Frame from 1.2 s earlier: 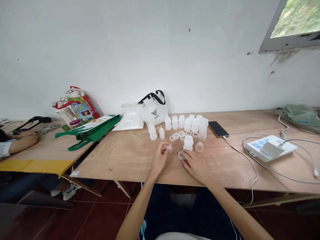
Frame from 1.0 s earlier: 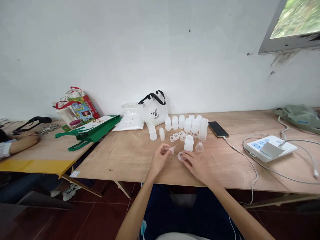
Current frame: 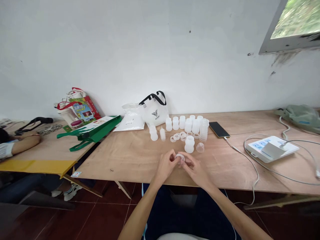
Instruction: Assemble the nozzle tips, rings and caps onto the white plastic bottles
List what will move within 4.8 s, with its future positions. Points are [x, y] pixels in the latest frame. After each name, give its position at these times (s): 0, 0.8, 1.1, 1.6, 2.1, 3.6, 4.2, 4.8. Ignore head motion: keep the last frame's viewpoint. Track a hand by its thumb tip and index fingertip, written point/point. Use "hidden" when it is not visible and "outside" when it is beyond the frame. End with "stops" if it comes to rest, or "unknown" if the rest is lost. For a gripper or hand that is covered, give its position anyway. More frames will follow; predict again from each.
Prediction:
clear nozzle tip: [181, 160] [183, 161] [183, 159] [183, 160] [171, 151] [173, 146] [173, 149] [173, 152]
white plastic ring: [180, 157] [183, 158] [183, 157] [183, 158] [173, 151] [177, 148] [177, 157] [177, 154]
white plastic bottle: [190, 145] [190, 145] [190, 145] [190, 145] [190, 145] [191, 157] [189, 161] [190, 158]
left hand: [179, 158]/[175, 162] [183, 155]/[180, 163] [184, 157]/[181, 163] [184, 157]/[185, 157] [175, 150]/[175, 148] [177, 149]/[173, 139] [179, 153]/[177, 159] [179, 156]/[177, 147]
right hand: [180, 161]/[176, 153] [182, 158]/[181, 156] [183, 157]/[182, 156] [183, 158]/[180, 156] [193, 150]/[195, 140] [189, 160]/[184, 148] [189, 163]/[181, 157] [186, 161]/[184, 150]

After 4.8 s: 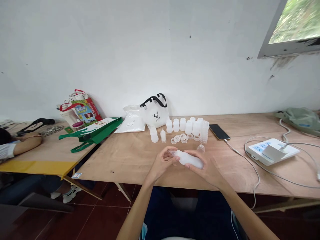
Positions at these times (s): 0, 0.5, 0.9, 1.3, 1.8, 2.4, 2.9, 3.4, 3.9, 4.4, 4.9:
clear nozzle tip: [174, 153] [174, 151] [173, 152] [172, 150] [178, 149] [187, 152] [191, 161] [191, 155] hidden hidden hidden
white plastic ring: [178, 155] [178, 153] [178, 154] [176, 153] [178, 153] [183, 155] [186, 162] [188, 157] [177, 152] [167, 147] [150, 140]
white plastic bottle: [190, 160] [191, 158] [190, 159] [187, 160] [177, 161] [177, 158] [180, 164] [183, 161] [177, 157] [167, 152] [152, 144]
clear plastic cap: [201, 149] [201, 149] [201, 149] [201, 149] [200, 151] [198, 148] [191, 160] [191, 156] [177, 149] [166, 144] [150, 137]
left hand: [180, 157]/[178, 149] [180, 159]/[176, 145] [179, 157]/[178, 150] [179, 155]/[176, 150] [181, 158]/[178, 150] [185, 162]/[182, 153] [189, 170]/[186, 159] [191, 164]/[188, 158] [182, 160]/[178, 152] [171, 157]/[168, 151] [154, 149]/[148, 145]
right hand: [187, 163]/[184, 152] [187, 163]/[185, 152] [186, 164]/[185, 152] [186, 162]/[183, 152] [199, 153]/[197, 144] [202, 151]/[200, 144] [192, 164]/[189, 157] [192, 159]/[187, 150] [185, 163]/[181, 153] [184, 167]/[180, 158] [184, 167]/[180, 159]

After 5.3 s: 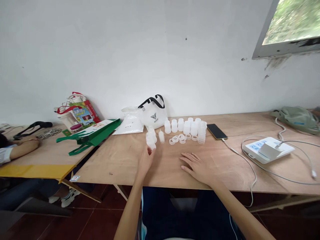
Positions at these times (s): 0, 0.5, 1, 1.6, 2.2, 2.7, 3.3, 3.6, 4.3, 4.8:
left hand: [155, 149]/[152, 153] [177, 161]/[178, 156] stops

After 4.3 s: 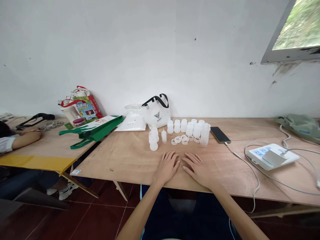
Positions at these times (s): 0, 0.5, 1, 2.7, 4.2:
left hand: [179, 161]/[179, 157] [178, 161]/[179, 156] [172, 152]/[170, 143] [164, 139]/[168, 131] [176, 155]/[176, 151]

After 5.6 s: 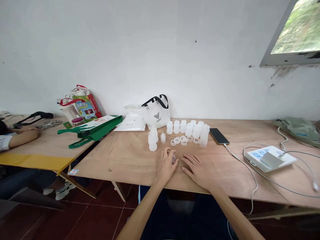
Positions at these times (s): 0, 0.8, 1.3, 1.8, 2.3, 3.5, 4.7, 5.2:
white plastic ring: [174, 143] [172, 143] [178, 156] [181, 165] stops
white plastic ring: [177, 140] [175, 141] [179, 152] [179, 156] stops
white plastic bottle: [170, 127] [170, 127] [170, 127] [170, 127] [170, 127] [188, 152] [187, 149] [187, 149]
white plastic bottle: [177, 127] [177, 127] [177, 127] [177, 127] [176, 127] [191, 162] stops
right hand: [183, 168]/[181, 159] [175, 146]/[173, 145] [183, 158]/[180, 159] [189, 160]/[179, 160] [178, 135]/[173, 125] [194, 157]/[195, 160] [206, 132]/[211, 124] [204, 132]/[208, 123]

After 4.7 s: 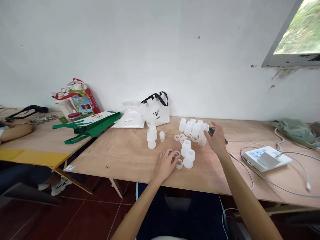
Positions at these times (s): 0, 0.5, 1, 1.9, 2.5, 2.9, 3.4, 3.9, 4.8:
clear plastic cap: [206, 127] [206, 127] [199, 147] [200, 165] stops
clear plastic cap: [206, 126] [207, 125] [200, 145] [203, 151] [203, 151] [207, 151] [201, 153] [198, 154] [198, 154]
left hand: [177, 158]/[178, 157] [177, 158]/[179, 158] [177, 157]/[178, 157] [177, 158]/[178, 157] [177, 158]/[178, 157] [177, 158]/[178, 157] [177, 158]/[178, 157] [177, 156]/[179, 153] [174, 169]/[179, 160]
right hand: [205, 131]/[210, 123] [204, 131]/[207, 122] [197, 150]/[200, 142] [202, 154]/[198, 153] [205, 156]/[203, 148] [206, 152]/[210, 151] [200, 155]/[200, 148] [201, 158]/[197, 146] [199, 160]/[193, 158]

